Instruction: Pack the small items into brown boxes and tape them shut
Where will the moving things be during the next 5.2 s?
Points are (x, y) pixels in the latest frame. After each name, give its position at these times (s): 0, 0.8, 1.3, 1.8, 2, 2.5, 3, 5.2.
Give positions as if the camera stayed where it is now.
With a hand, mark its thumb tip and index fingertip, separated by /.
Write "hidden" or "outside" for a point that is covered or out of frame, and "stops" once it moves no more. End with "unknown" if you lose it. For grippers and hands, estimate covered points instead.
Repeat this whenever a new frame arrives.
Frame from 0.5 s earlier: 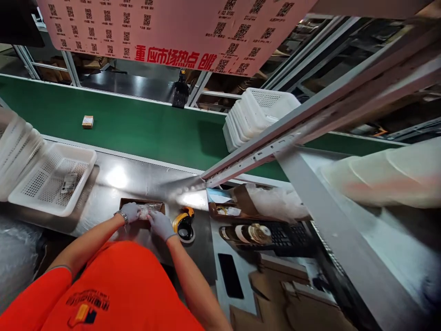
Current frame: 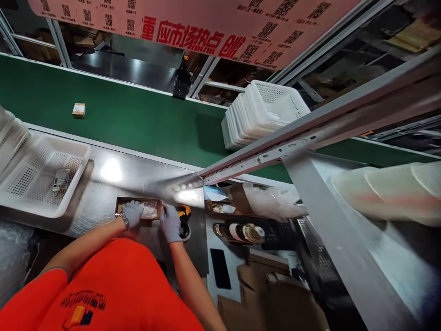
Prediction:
bubble-wrapped small item: (147, 211) (131, 215) (122, 211) hidden hidden hidden hidden hidden
small brown cardboard box: (139, 211) (128, 212) (128, 213) (129, 215) (128, 214) (127, 212) stops
yellow tape dispenser with tape roll: (183, 222) (183, 222) (183, 222) (183, 222) (183, 222) (183, 222) (183, 222) (140, 222)
left hand: (144, 219)/(142, 212) (126, 212)/(127, 202) (116, 215)/(115, 209) (122, 216)/(115, 202) (121, 215)/(112, 199) (121, 214)/(112, 199) (115, 202)/(112, 200) (129, 205)/(127, 214)
right hand: (159, 209)/(156, 208) (135, 223)/(134, 222) (124, 217)/(119, 215) (125, 213)/(123, 213) (132, 218)/(128, 214) (139, 220)/(138, 209) (133, 231)/(132, 217) (142, 230)/(142, 222)

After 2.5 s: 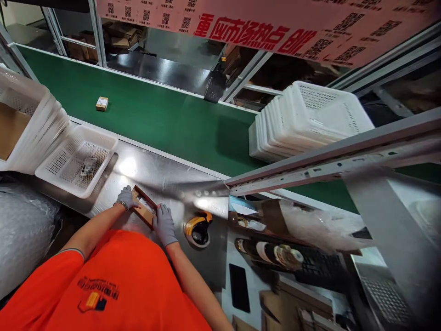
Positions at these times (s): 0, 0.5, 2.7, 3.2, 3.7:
yellow tape dispenser with tape roll: (198, 230) (198, 230) (157, 219) (157, 220) (162, 226)
left hand: (138, 207)/(131, 191) (133, 195)/(130, 192) (147, 200)/(145, 208) unknown
right hand: (155, 216)/(155, 206) (148, 226)/(148, 213) (159, 226)/(160, 219) (156, 232)/(157, 219) (161, 236)/(164, 225)

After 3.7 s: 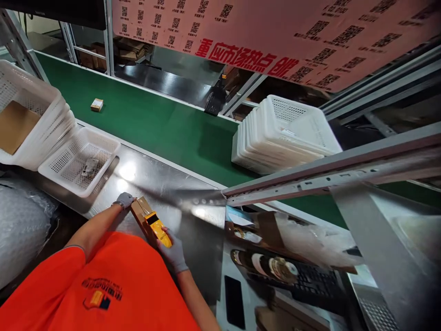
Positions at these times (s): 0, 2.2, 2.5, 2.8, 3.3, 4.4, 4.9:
small brown cardboard box: (142, 213) (166, 229) (147, 210) (135, 207) (142, 212) (149, 211) (135, 205)
yellow tape dispenser with tape roll: (158, 231) hidden (180, 235) (152, 219) (167, 232) (185, 232) (174, 232)
left hand: (135, 198)/(131, 204) (164, 241)/(184, 223) (130, 208)/(143, 195) (121, 206)/(132, 192) (133, 225)/(146, 201) (134, 211)/(149, 198) (122, 208)/(133, 190)

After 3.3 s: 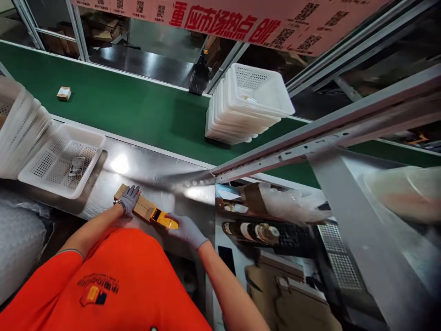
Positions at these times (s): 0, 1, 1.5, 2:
small brown cardboard box: (137, 204) (143, 202) (130, 198) (135, 203)
yellow tape dispenser with tape roll: (163, 220) (179, 218) (169, 219) (161, 219)
left hand: (130, 218)/(140, 193) (128, 205)/(141, 190) (117, 203)/(126, 184) (133, 214)/(140, 195)
right hand: (168, 229)/(163, 217) (182, 230)/(175, 214) unknown

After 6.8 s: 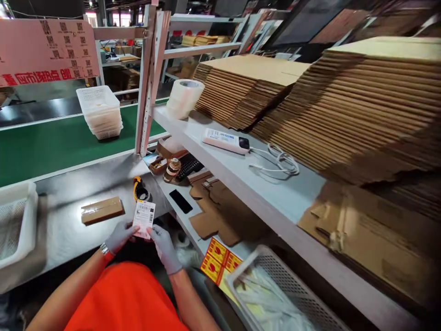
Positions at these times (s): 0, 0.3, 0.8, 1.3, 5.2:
white shipping label: (143, 220) (153, 243) (151, 233) (154, 234) (104, 207)
left hand: (139, 223)/(141, 224) (156, 254)/(152, 256) (162, 247)/(156, 245) (165, 248)/(159, 246) (109, 212)/(110, 207)
right hand: (146, 225)/(145, 231) (159, 240)/(155, 244) (168, 250)/(160, 254) (170, 252)/(163, 255) (113, 217)/(115, 221)

